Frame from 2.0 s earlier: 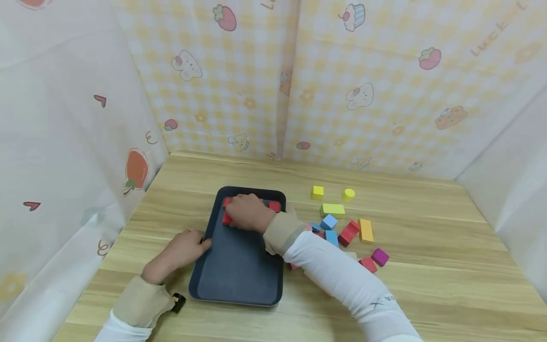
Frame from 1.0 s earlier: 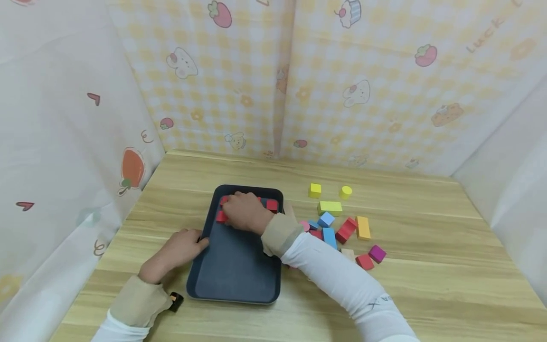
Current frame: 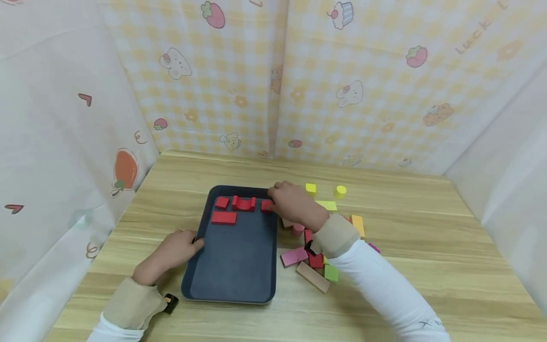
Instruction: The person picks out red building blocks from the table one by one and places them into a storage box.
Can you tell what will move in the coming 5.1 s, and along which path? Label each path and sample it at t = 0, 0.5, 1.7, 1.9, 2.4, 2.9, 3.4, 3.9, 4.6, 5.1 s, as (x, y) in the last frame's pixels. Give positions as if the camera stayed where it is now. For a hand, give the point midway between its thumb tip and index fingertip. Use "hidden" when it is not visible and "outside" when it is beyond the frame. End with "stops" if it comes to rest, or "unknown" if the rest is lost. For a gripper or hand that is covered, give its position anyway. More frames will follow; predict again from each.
red arch block: (340, 230) (340, 230) (340, 230) (339, 232) (340, 230) (338, 223) (325, 216) (303, 212) (269, 210) (255, 215)
right hand: (267, 206) (297, 209) (333, 238) (333, 237) (341, 236) (341, 228) (327, 222) (304, 218) (272, 215) (258, 219)

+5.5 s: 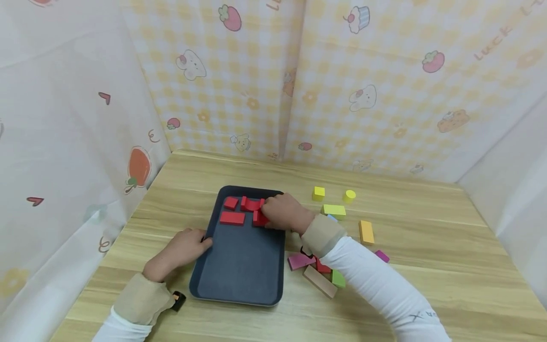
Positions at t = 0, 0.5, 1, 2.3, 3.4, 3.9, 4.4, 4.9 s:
red flat rectangular block: (319, 245) (319, 245) (319, 245) (319, 245) (313, 240) (314, 243) (312, 243) (308, 236)
right hand: (263, 223) (263, 224) (262, 221) (316, 245) (311, 245) (311, 247) (310, 247) (302, 241)

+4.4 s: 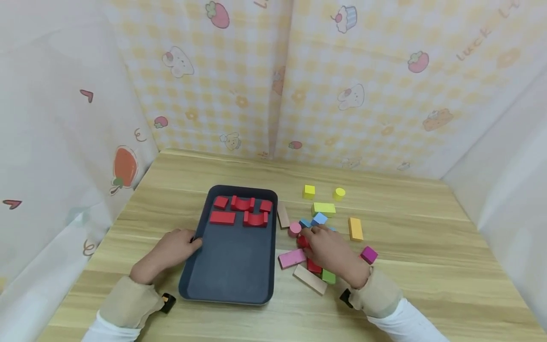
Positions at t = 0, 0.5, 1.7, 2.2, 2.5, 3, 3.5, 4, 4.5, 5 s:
red flat rectangular block: (303, 241) (298, 234) (243, 228) (221, 225) (215, 226) (213, 230) stops
right hand: (300, 245) (293, 240) (241, 231) (219, 227) (211, 229) (210, 233) stops

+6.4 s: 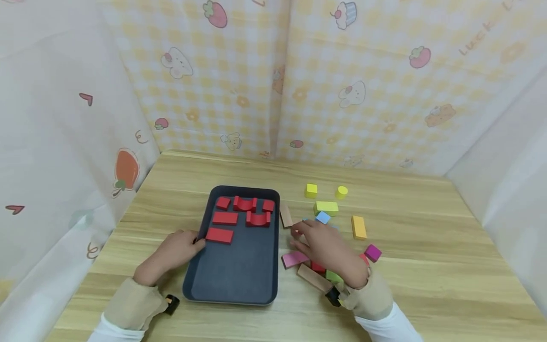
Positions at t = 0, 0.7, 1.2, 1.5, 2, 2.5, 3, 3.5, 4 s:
red cube block: (317, 267) (317, 267) (317, 263) (316, 263) (316, 262) (316, 262) (313, 254) (296, 239) (272, 235)
right hand: (288, 241) (308, 261) (311, 267) (310, 267) (312, 267) (312, 267) (308, 260) (292, 246) (269, 241)

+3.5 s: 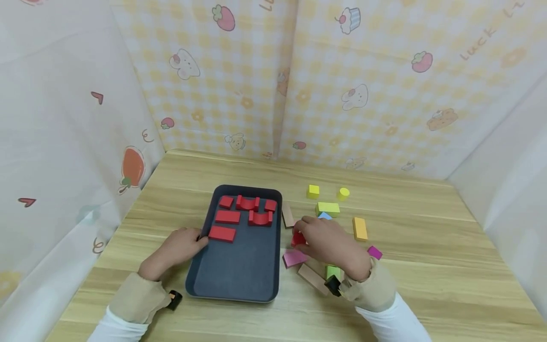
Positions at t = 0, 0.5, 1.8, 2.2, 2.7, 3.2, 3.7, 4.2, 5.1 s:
red cube block: (298, 237) (275, 233) (244, 238) stops
right hand: (293, 245) (271, 239) (243, 239) (242, 240) (242, 239) (243, 236) (255, 234) (280, 240) (325, 248)

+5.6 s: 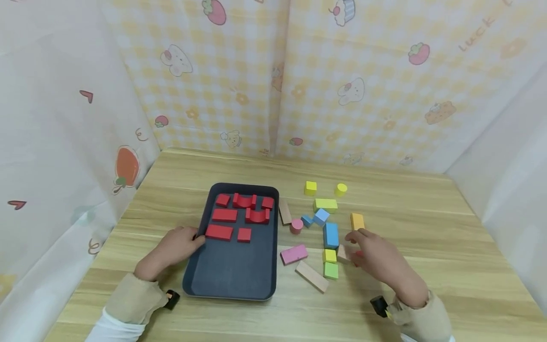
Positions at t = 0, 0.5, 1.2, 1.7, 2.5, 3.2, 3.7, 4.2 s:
red cube block: (358, 257) (358, 257) (359, 257) (360, 256) (358, 251) (332, 238) (310, 234) (287, 230)
right hand: (347, 251) (356, 254) (356, 261) (357, 261) (356, 257) (330, 246) (308, 240) (284, 237)

